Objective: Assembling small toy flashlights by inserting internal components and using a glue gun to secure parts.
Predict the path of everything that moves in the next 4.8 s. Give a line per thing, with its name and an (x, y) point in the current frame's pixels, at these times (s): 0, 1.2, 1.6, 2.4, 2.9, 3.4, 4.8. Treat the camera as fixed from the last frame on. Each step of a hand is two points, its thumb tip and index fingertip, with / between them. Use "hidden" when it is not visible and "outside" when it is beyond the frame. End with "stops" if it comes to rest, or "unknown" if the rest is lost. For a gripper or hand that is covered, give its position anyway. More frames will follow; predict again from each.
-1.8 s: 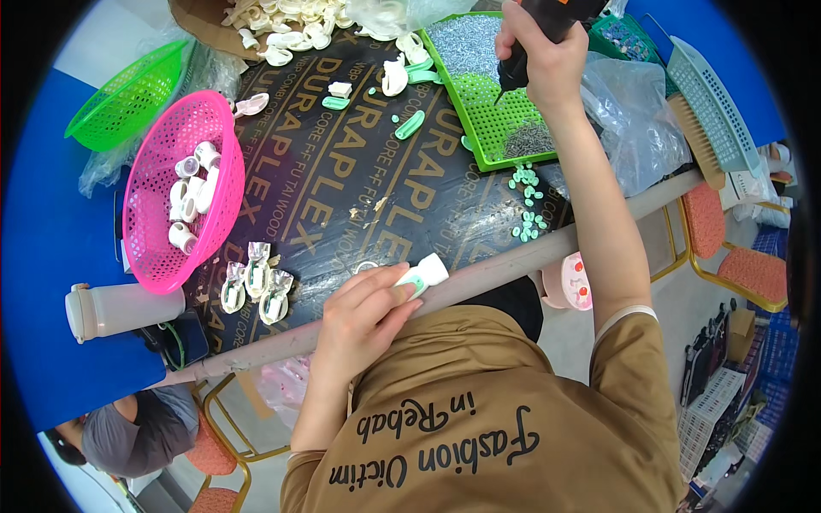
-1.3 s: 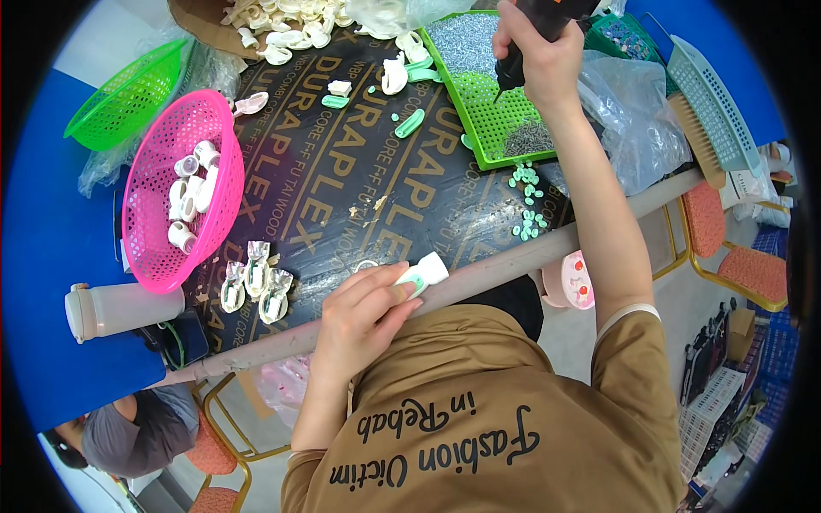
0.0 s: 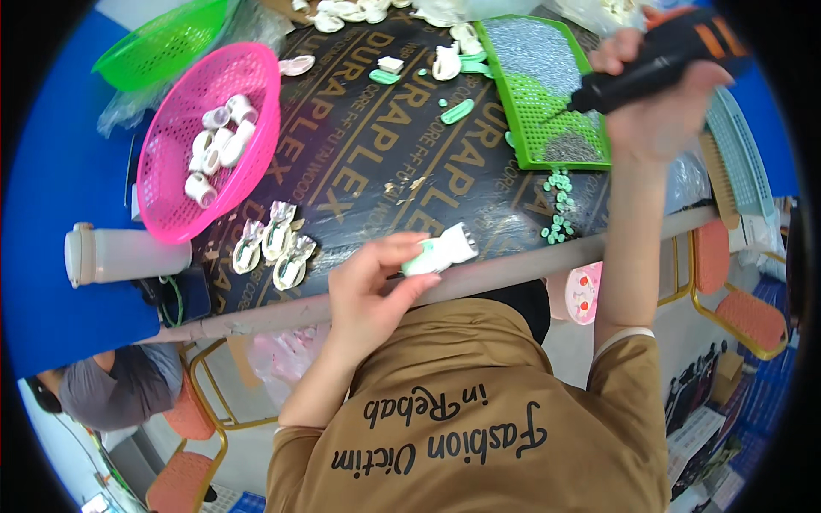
black and orange electric screwdriver: (657, 62) (669, 92) (662, 95) (520, 13) (445, 23) (403, 38) (604, 50)
white toy flashlight: (440, 251) (421, 244) (388, 241) (405, 206) (407, 213) (406, 217) (373, 243)
mint green oval cover: (418, 260) (430, 215) (441, 226) stops
left hand: (428, 278)/(414, 254) (412, 212)/(401, 161) (404, 202)/(387, 168) (432, 205)/(419, 164) (434, 211)/(424, 178) (435, 218)/(423, 189) (353, 231)/(355, 188)
right hand: (719, 71)/(632, 14) (750, 133)/(650, 36) (741, 132)/(643, 40) unknown

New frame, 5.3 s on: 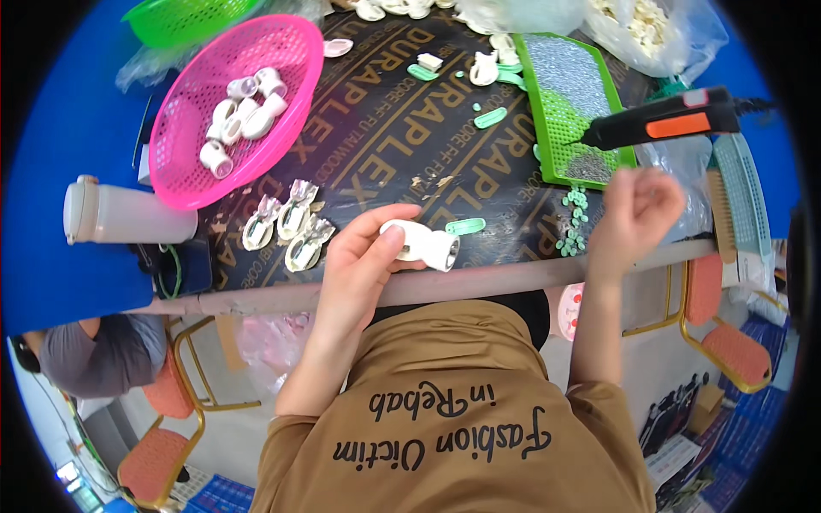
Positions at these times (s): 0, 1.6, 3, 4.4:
black and orange electric screwdriver: (665, 121) (665, 121) (665, 121) (669, 100)
white toy flashlight: (419, 244) (445, 260) (446, 265) (456, 262)
mint green oval cover: (464, 226) (453, 263) (442, 270) (449, 267)
left hand: (393, 228)/(411, 207) (459, 279)/(457, 244) (452, 280)/(448, 246) (448, 271)/(445, 259)
right hand: (591, 177)/(627, 166) (471, 268)/(469, 259) (473, 269)/(455, 253) (701, 141)/(660, 78)

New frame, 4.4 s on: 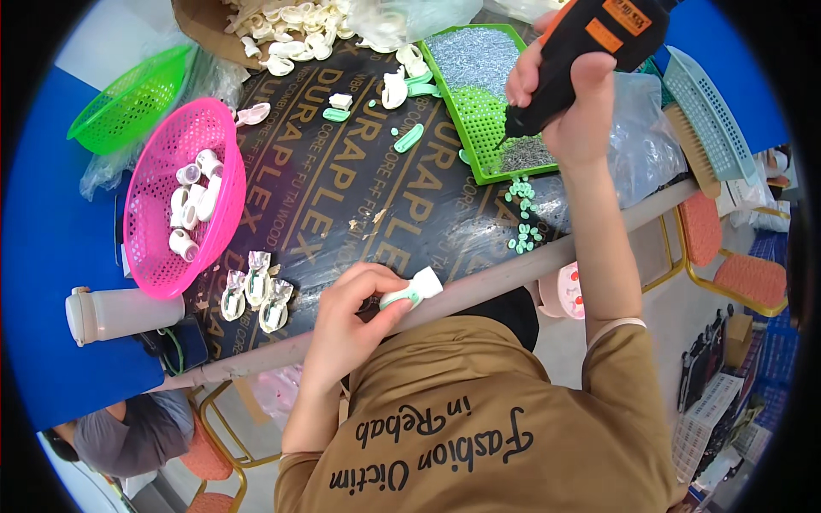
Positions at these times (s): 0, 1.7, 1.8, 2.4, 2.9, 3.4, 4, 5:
black and orange electric screwdriver: (584, 54) (581, 78) (582, 80) (573, 259) (463, 334) (450, 335) (435, 357) (617, 98)
right hand: (629, 88)/(561, 33) (528, 77)/(525, 89) (534, 79)/(530, 77) (713, 265)/(626, 166) (591, 390)/(512, 279) (573, 387)/(497, 277) (531, 413)/(495, 307) (641, 76)/(597, 47)

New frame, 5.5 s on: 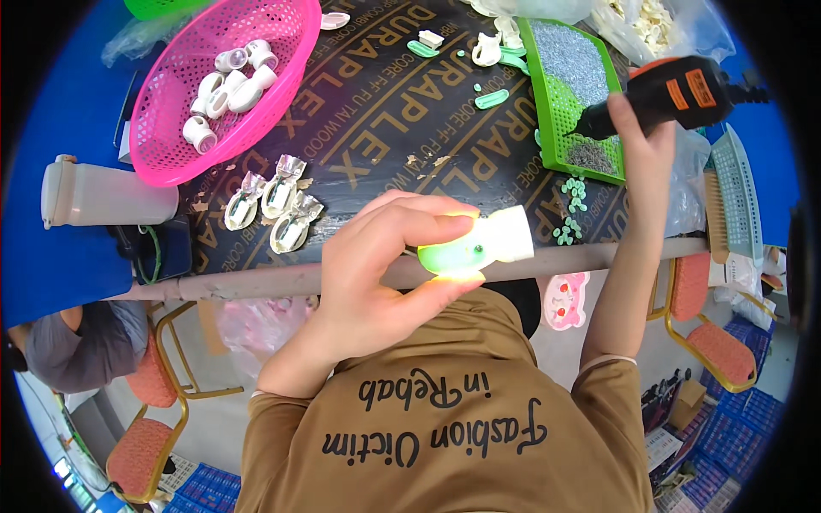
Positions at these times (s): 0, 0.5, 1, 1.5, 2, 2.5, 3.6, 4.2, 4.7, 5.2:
white toy flashlight: (477, 244) (482, 237) (469, 239) (473, 255) (428, 214) (417, 224) (404, 192) (406, 186) (174, 83) (204, 100)
mint green oval cover: (453, 254) (488, 267) (462, 258) (440, 250) (420, 244) hidden hidden hidden hidden hidden
left hand: (473, 279)/(461, 226) (431, 228)/(480, 207) (466, 266)/(486, 226) (447, 255)/(497, 245) (422, 223)/(447, 194) (447, 245)/(432, 217) (384, 198)/(411, 173) (384, 196)/(411, 171) (173, 95)/(187, 68) (211, 89)/(190, 52)
right hand: (610, 94)/(629, 75) (548, 244)/(501, 170) (486, 259)/(459, 210) (496, 244)/(459, 214) (493, 192)/(475, 167) (482, 210)/(464, 203) (474, 208)/(457, 210) (472, 209)/(456, 211) (425, 240)/(415, 225) (322, 172)/(288, 160)

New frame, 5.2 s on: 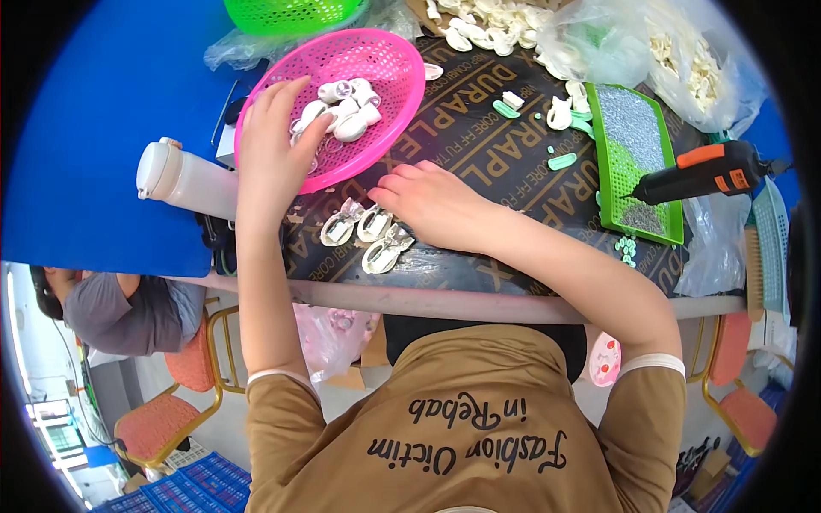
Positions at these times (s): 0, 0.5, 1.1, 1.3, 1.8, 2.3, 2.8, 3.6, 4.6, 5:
white toy flashlight: (317, 127) (335, 145) stops
open flashlight half with reflector and wiring: (376, 221) (511, 246) (525, 312) (515, 283) (515, 245) (519, 234) (521, 242) (519, 245) (527, 260) (525, 259)
tiny mint green button: hidden hidden hidden hidden hidden (603, 264) (533, 266) (524, 260) (529, 280) (527, 276)
left hand: (324, 118)/(306, 80) (457, 202)/(483, 194) (502, 298)/(529, 269) (485, 282)/(498, 247) (486, 257)/(491, 221) (491, 256)/(492, 212) (503, 276)/(499, 222) (505, 280)/(497, 223) (513, 291)/(516, 242) (512, 293)/(504, 239)
right hand: (412, 209)/(383, 193) (539, 245)/(530, 212) (541, 296)/(534, 249) (622, 271)/(624, 262) (633, 268)/(636, 262) (601, 268)/(604, 255) (535, 275)/(544, 260) (541, 277)/(535, 256) (532, 282)/(545, 273) (529, 279)/(541, 272)

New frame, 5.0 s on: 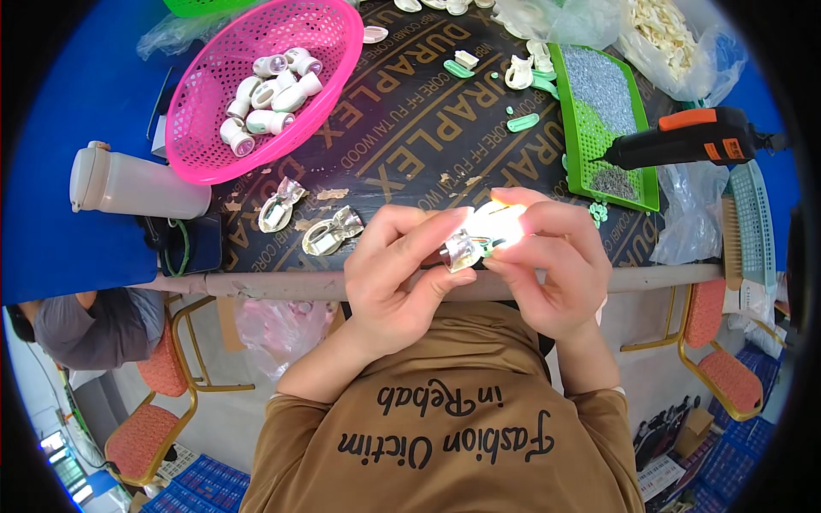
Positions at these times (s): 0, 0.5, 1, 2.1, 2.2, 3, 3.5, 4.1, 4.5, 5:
open flashlight half with reflector and wiring: (484, 236) (481, 239) (484, 241) (457, 226) (457, 225) (451, 220) (458, 228) (458, 230) (453, 219) (452, 218)
white flashlight shell half: (518, 72) (518, 72) (518, 72) (518, 72) (518, 72) (513, 110) (477, 167) (468, 159) stops
white flashlight shell half: hidden hidden hidden hidden hidden hidden hidden (445, 0) (530, 138) (487, 248)
left hand: (471, 273)/(458, 211) (474, 276)/(461, 215) (471, 274)/(464, 216) (435, 246)/(434, 199) (436, 245)/(435, 199) (431, 239)/(424, 199) (437, 245)/(432, 205) (438, 248)/(433, 212) (433, 238)/(429, 202) (431, 238)/(423, 201)
right hand: (490, 256)/(504, 248) (492, 259)/(506, 253) (493, 262)/(508, 257) (580, 196)/(582, 184) (570, 189)/(570, 177) (539, 128)/(516, 85) (492, 172)/(476, 150) (463, 3)/(465, 0) (564, 135)/(542, 120) (512, 257)/(488, 245)

